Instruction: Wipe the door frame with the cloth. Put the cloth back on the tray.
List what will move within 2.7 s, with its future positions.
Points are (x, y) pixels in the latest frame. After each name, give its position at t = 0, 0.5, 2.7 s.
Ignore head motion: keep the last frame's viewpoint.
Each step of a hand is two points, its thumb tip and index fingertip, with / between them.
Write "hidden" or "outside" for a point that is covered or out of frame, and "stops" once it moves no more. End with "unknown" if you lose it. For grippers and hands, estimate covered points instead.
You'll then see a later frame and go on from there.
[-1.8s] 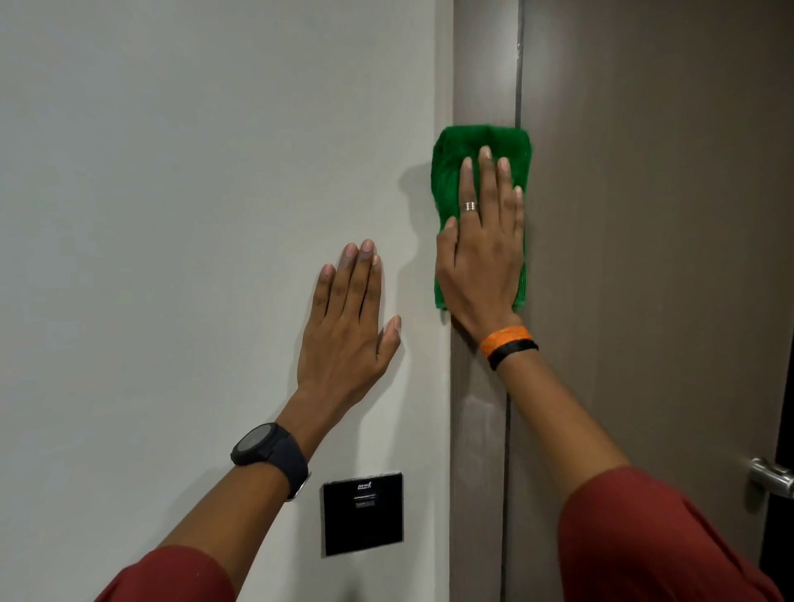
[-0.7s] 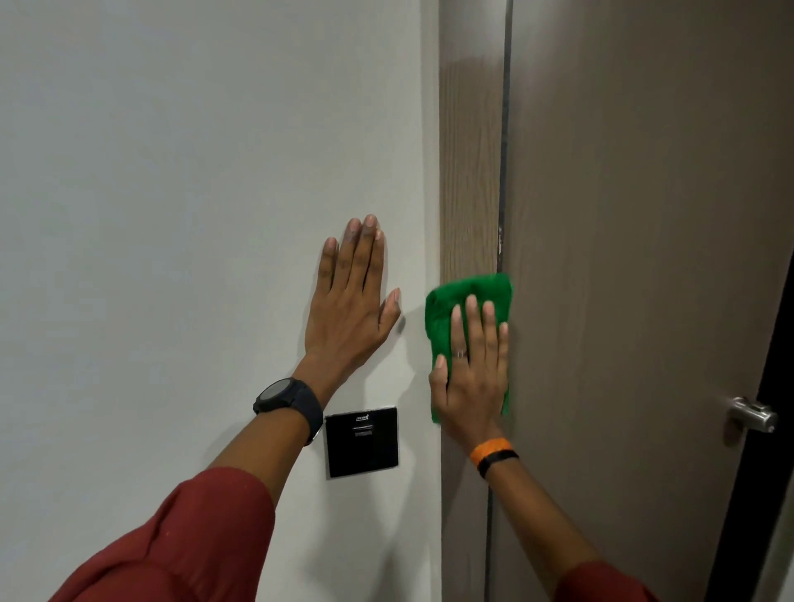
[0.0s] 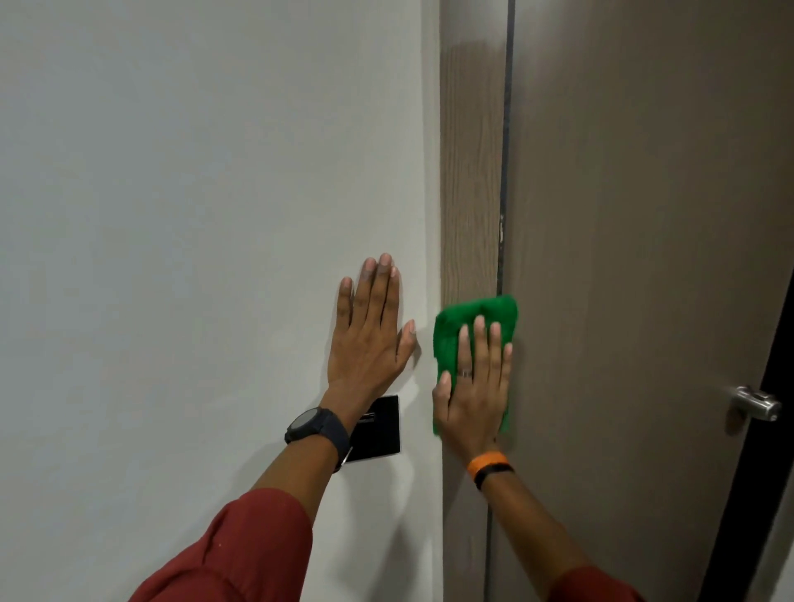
green cloth: (474, 366) (479, 330) outside
left hand: (406, 316)/(387, 265) (407, 299)/(388, 246) outside
right hand: (446, 368)/(470, 322) (456, 333)/(479, 290) outside

